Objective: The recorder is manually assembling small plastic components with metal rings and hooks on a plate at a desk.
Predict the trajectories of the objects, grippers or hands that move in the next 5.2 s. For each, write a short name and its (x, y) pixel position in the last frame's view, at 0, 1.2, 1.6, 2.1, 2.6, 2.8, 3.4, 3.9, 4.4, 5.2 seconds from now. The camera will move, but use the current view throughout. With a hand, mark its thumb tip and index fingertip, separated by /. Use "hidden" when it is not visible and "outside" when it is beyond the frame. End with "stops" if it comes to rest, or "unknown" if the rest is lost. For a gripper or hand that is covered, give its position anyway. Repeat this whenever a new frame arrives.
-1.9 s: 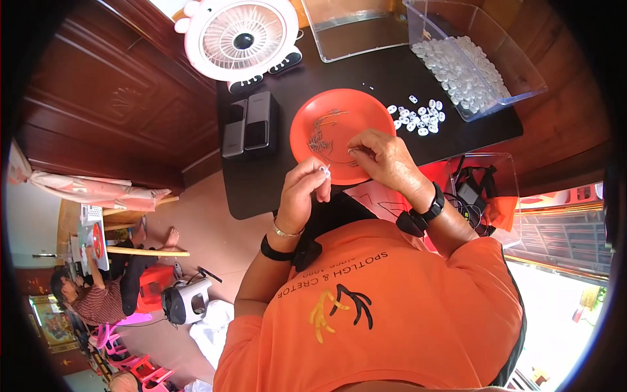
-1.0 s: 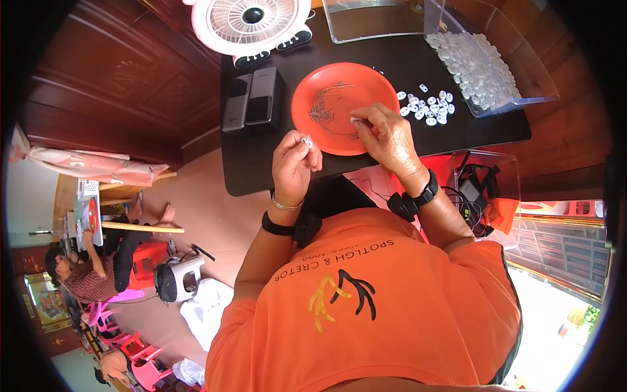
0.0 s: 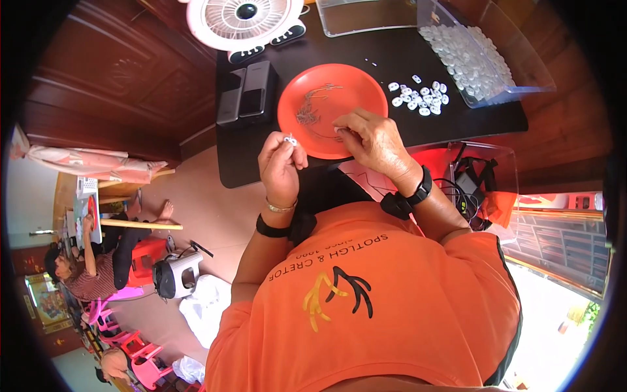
white plastic two-ring cord lock insert: (291, 140) hidden (309, 148) (311, 150) (312, 151) (312, 150) (313, 153) (315, 157) (316, 159) hidden
white oval plastic cord lock shell: (337, 128) (317, 144) (321, 143) (322, 139) (322, 139) (320, 141) (316, 148) (317, 151) (318, 158) hidden
right hand: (344, 130)/(342, 125) (325, 153)/(315, 144) (325, 148)/(320, 143) (331, 139)/(322, 132) (330, 140)/(323, 132) (328, 142)/(320, 136) (321, 165)/(317, 154) (312, 168)/(314, 145) (315, 167)/(319, 158) (438, 53)/(438, 39)

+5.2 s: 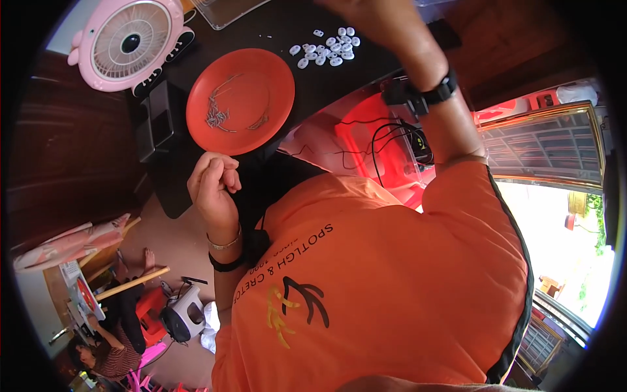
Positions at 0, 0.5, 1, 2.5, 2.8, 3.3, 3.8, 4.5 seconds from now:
white plastic two-ring cord lock insert: hidden hidden (247, 140) (226, 174) (227, 176) (231, 173) (231, 172) (223, 153)
left hand: (213, 160)/(232, 167) (227, 161)/(244, 168) (232, 152)/(255, 157) (226, 178)/(233, 185) (225, 180)/(232, 188) (231, 175)/(238, 184) (230, 176)/(238, 183) (222, 156)/(231, 165)
right hand: outside (319, 25)/(322, 26) (256, 131)/(250, 128) (228, 125)/(226, 118) (229, 113)/(225, 108) (242, 102)/(242, 98) (234, 112)/(231, 112) (230, 103)/(231, 106)

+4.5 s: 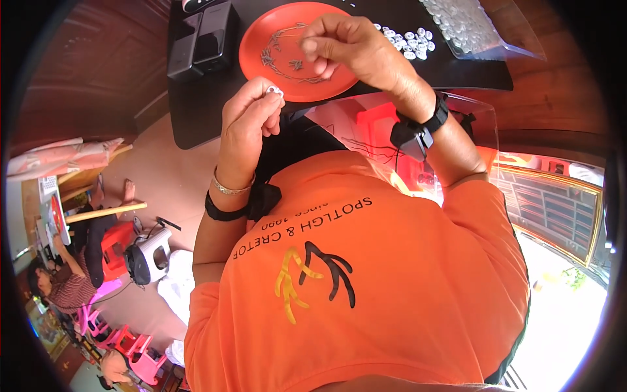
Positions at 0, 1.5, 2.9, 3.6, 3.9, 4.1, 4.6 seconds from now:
white plastic two-ring cord lock insert: (275, 91) (295, 91) (276, 104) (266, 91) (258, 96) (258, 96) (272, 96)
small metal spring: hidden (295, 87) (280, 98) (268, 83) (260, 87) (260, 87) (275, 88)
white oval plastic cord lock shell: (376, 26) (376, 26) (369, 22) (288, 74) (281, 79) (278, 96) (292, 70)
left hand: (273, 94)/(278, 108) (294, 92)/(297, 105) (272, 103)/(277, 117) (260, 89)/(270, 105) (252, 98)/(265, 107) (251, 96)/(264, 109) (269, 97)/(272, 116)
right hand: (306, 45)/(302, 49) (296, 81)/(297, 92) (369, 24)/(369, 19) (296, 77)/(283, 66) (287, 86)/(274, 76) (285, 102)/(273, 93) (291, 67)/(288, 67)

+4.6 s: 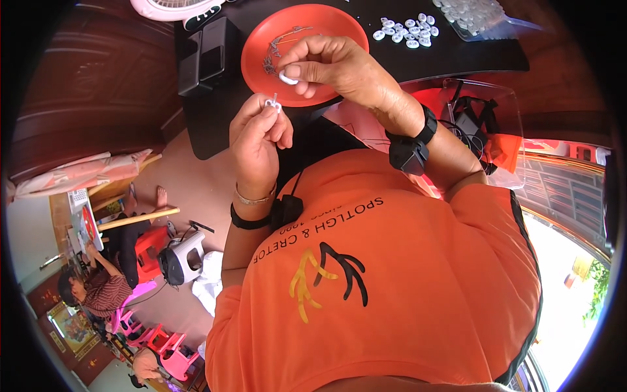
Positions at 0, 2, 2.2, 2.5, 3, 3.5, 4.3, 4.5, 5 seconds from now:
white plastic two-ring cord lock insert: (273, 105) (286, 108) (287, 111) (287, 123) (287, 132) (287, 141) (283, 130) (283, 128) (286, 125)
small metal spring: (275, 97) hidden hidden hidden hidden (281, 136) (279, 125) (280, 124) hidden
white oval plastic cord lock shell: (288, 77) (286, 100) (287, 105) (286, 115) (284, 113) (263, 110) (274, 114) (276, 114) (281, 115)
left hand: (270, 107)/(276, 124) (269, 103)/(287, 117) (270, 107)/(289, 121) (269, 114)/(282, 135) (277, 120)/(287, 119) (255, 116)/(265, 129) (262, 119)/(272, 131) (265, 120)/(274, 132) (272, 120)/(280, 133)
right hand: (288, 74)/(286, 74) (287, 123)/(279, 98) (286, 123)/(281, 102) (288, 135)/(277, 108) (293, 124)/(277, 103) (290, 147)/(271, 116) (286, 140)/(268, 105) (287, 136)/(271, 107) (287, 134)/(275, 115)

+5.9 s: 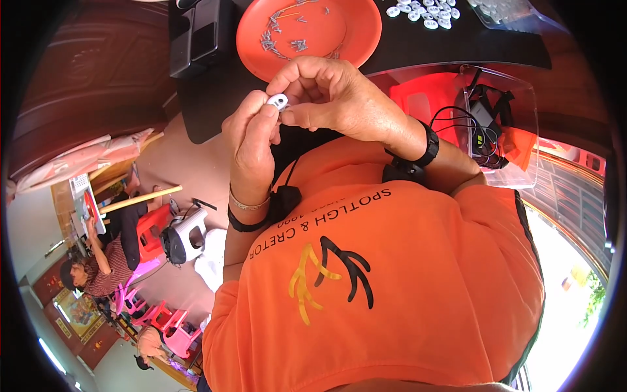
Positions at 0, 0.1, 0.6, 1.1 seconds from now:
left hand: (267, 105)/(273, 124) (269, 106)/(275, 122) (270, 104)/(291, 104) (268, 104)/(286, 115)

